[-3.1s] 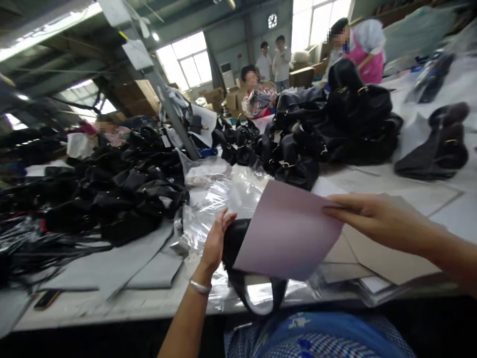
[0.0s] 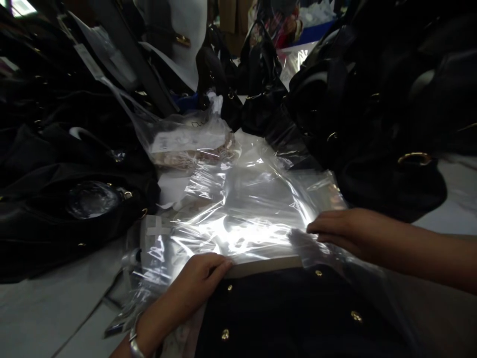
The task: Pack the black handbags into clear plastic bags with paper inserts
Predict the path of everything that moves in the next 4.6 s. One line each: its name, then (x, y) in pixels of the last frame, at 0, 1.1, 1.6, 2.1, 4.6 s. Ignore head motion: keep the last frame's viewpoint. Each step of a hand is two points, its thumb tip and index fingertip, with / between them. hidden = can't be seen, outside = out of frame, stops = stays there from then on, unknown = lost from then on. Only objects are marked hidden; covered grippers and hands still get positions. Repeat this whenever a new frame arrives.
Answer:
clear plastic bag: (246, 219) (257, 222) (248, 221) (244, 226) (254, 223)
left hand: (231, 259)/(227, 275) (238, 251)/(236, 217) (204, 255)/(210, 250) (201, 268)/(200, 273) (134, 229)/(94, 194)
right hand: (326, 239)/(312, 239) (294, 203)/(290, 209) (307, 221)/(297, 227) (315, 217)/(306, 226) unknown

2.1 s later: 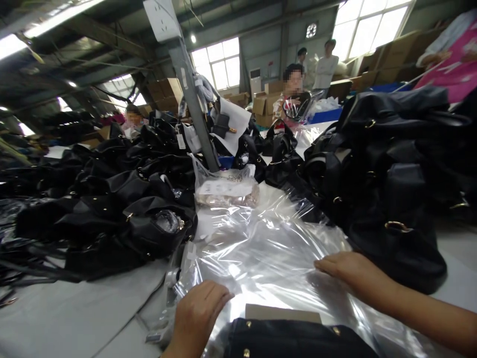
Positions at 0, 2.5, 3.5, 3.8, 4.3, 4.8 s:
clear plastic bag: (265, 264) (274, 246) (280, 269) (270, 290) (269, 253) (272, 253)
left hand: (227, 294)/(225, 300) (195, 246)/(184, 219) (249, 222)/(263, 222) (201, 217)/(208, 212) (251, 290)/(257, 275) (258, 287)/(258, 289)
right hand: (328, 268)/(321, 276) (368, 182)/(368, 173) (326, 226)/(309, 221) outside/(430, 276) (297, 283)/(288, 286) (297, 288)/(298, 294)

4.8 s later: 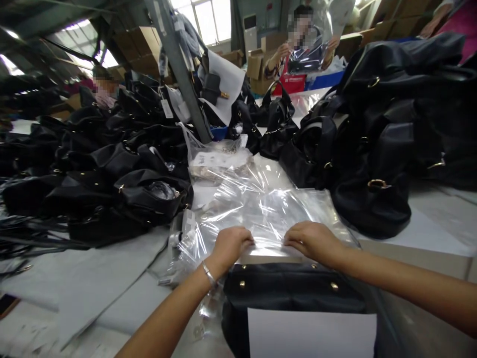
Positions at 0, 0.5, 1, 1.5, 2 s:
left hand: (252, 243)/(252, 244) (262, 244)/(259, 244) (233, 243)/(234, 242) (211, 232)/(209, 229) (217, 238)/(231, 236)
right hand: (285, 241)/(286, 245) (285, 238)/(287, 238) (321, 231)/(317, 232) (321, 215)/(317, 215) (319, 227)/(307, 229)

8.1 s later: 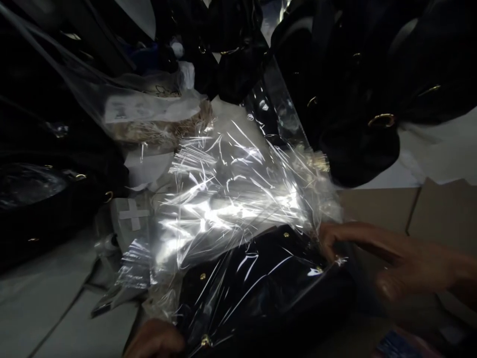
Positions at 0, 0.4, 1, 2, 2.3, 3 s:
black handbag with gold studs: hidden hidden (271, 294) (272, 291) (273, 288) (261, 282)
white paper insert: hidden hidden (289, 333) (288, 327) (293, 321) (280, 314)
clear plastic bag: hidden hidden (247, 199) (256, 197) (251, 206) (246, 199)

